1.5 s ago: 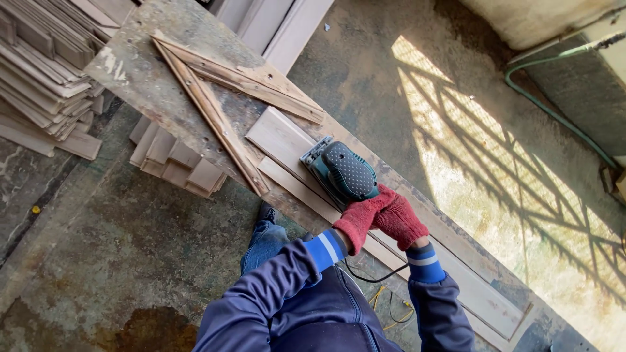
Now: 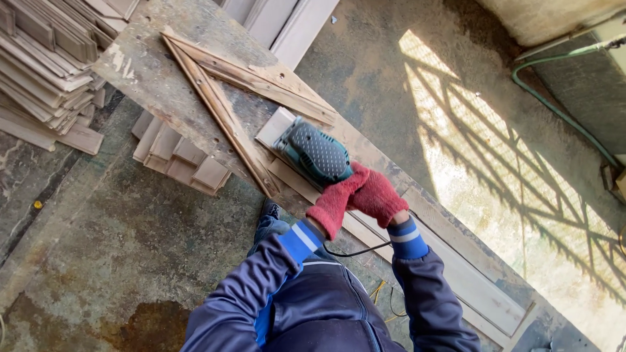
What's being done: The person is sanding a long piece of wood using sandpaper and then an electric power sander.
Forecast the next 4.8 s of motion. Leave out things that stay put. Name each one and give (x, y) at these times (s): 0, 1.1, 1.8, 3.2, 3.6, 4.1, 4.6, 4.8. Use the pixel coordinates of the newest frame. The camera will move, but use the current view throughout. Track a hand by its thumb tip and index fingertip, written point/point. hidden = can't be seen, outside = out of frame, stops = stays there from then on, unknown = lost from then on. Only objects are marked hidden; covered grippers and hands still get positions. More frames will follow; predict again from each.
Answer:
teal electric power sander: (314, 154) (435, 236) (346, 177) (393, 207) (452, 256) (444, 253) (412, 229) (423, 235)
left hand: (365, 169)/(350, 183) (476, 279)/(456, 278) (400, 197)/(389, 201) (436, 235)/(420, 230) (500, 287)/(473, 285) (480, 286)/(455, 277) (446, 251)/(433, 247) (456, 260)/(444, 255)
right hand: (339, 190)/(344, 177) (431, 278)/(439, 269) (366, 218)/(367, 202) (407, 250)/(407, 235) (464, 293)/(463, 284) (465, 294)/(459, 280) (436, 266)/(426, 253) (442, 277)/(439, 260)

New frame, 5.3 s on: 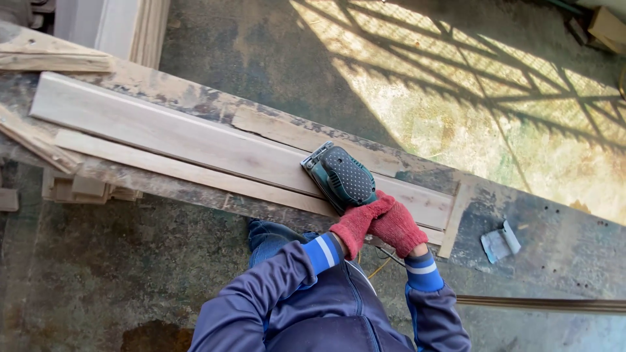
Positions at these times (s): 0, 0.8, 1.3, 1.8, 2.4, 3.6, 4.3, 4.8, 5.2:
teal electric power sander: (340, 177) (362, 190) (415, 197) (480, 198) (440, 212) (468, 186) (398, 187) (443, 196) (457, 193)
left hand: (400, 202)/(384, 200) (404, 202)/(393, 209) (443, 215)/(450, 214) (545, 221)/(511, 222) (472, 223)/(474, 225) (531, 207)/(496, 212) (432, 184)/(433, 187) (479, 199)/(474, 202) (507, 205)/(491, 212)
right hand: (363, 211)/(364, 202) (402, 219)/(390, 205) (448, 224)/(437, 216) (506, 233)/(495, 215) (477, 241)/(465, 227) (494, 223)/(490, 209) (436, 211)/(432, 205) (490, 224)/(478, 218) (498, 224)/(485, 208)

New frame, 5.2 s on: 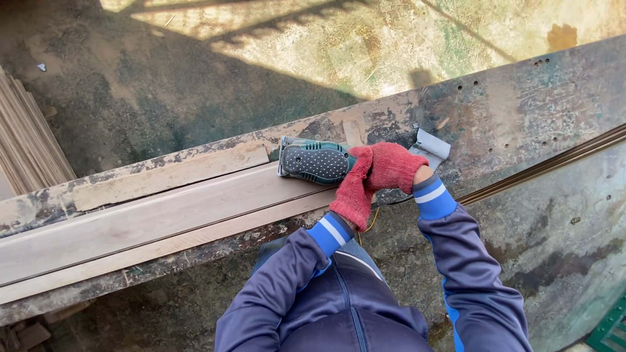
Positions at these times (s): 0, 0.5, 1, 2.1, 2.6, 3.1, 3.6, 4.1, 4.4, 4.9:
teal electric power sander: (315, 161) (243, 188) (179, 220) (329, 167) (320, 177) (241, 199) (111, 230) (142, 222) (218, 201) (265, 192)
left hand: (364, 149)/(370, 155) (284, 170)/(296, 171) (216, 204)/(230, 199) (391, 158)/(384, 170) (378, 167)/(376, 177) (293, 191)/(302, 197) (155, 217)/(176, 212) (184, 205)/(202, 202) (267, 183)/(281, 193) (317, 186)/(326, 194)
right hand: (363, 174)/(352, 159) (287, 196)/(283, 182) (220, 232)/(233, 220) (371, 190)/(369, 178) (362, 200)/(361, 184) (279, 222)/(280, 201) (150, 245)/(168, 231) (178, 229)/(189, 220) (254, 219)/(256, 203) (293, 215)/(290, 198)

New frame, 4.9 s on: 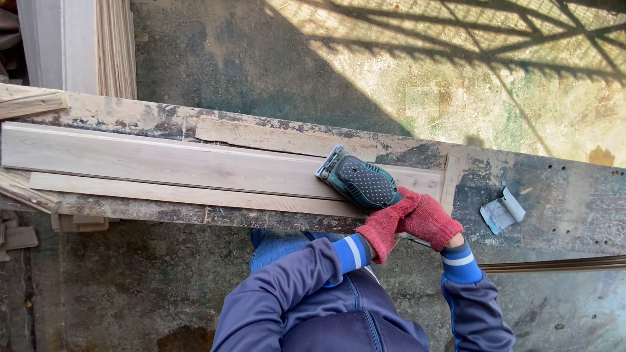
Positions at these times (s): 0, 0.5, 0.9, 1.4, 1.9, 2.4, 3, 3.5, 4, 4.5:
teal electric power sander: (358, 181) (266, 163) (157, 154) (136, 165) (250, 163) (368, 192) (512, 272) (560, 263) (581, 233) (583, 222)
left hand: (414, 193)/(406, 203) (315, 165)/(316, 172) (190, 150)/(204, 154) (171, 162)/(189, 164) (289, 180)/(295, 183) (417, 227)/(409, 224) (550, 348)/(543, 323) (587, 329)/(580, 311) (392, 252)/(396, 244) (403, 260)/(405, 251)
right hand: (391, 210)/(387, 194) (291, 191)/(294, 177) (179, 177)/(193, 169) (157, 185)/(173, 180) (271, 198)/(277, 185) (395, 238)/(397, 220) (494, 330)/(510, 309) (550, 312)/(548, 300) (589, 272)/(582, 254) (584, 255)/(588, 248)

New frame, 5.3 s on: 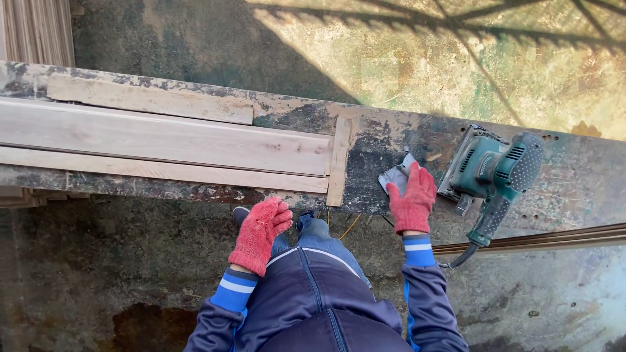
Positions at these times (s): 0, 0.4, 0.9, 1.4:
curled blue-grey sandpaper piece: (395, 176) (372, 171) (224, 146) (240, 157)
left hand: (271, 204)/(278, 198) (200, 178)/(194, 166) (165, 148)/(145, 125) (164, 152)/(142, 129)
right hand: (386, 187)/(412, 163) (374, 172)/(385, 161) (220, 153)/(231, 126) (235, 158)/(247, 132)

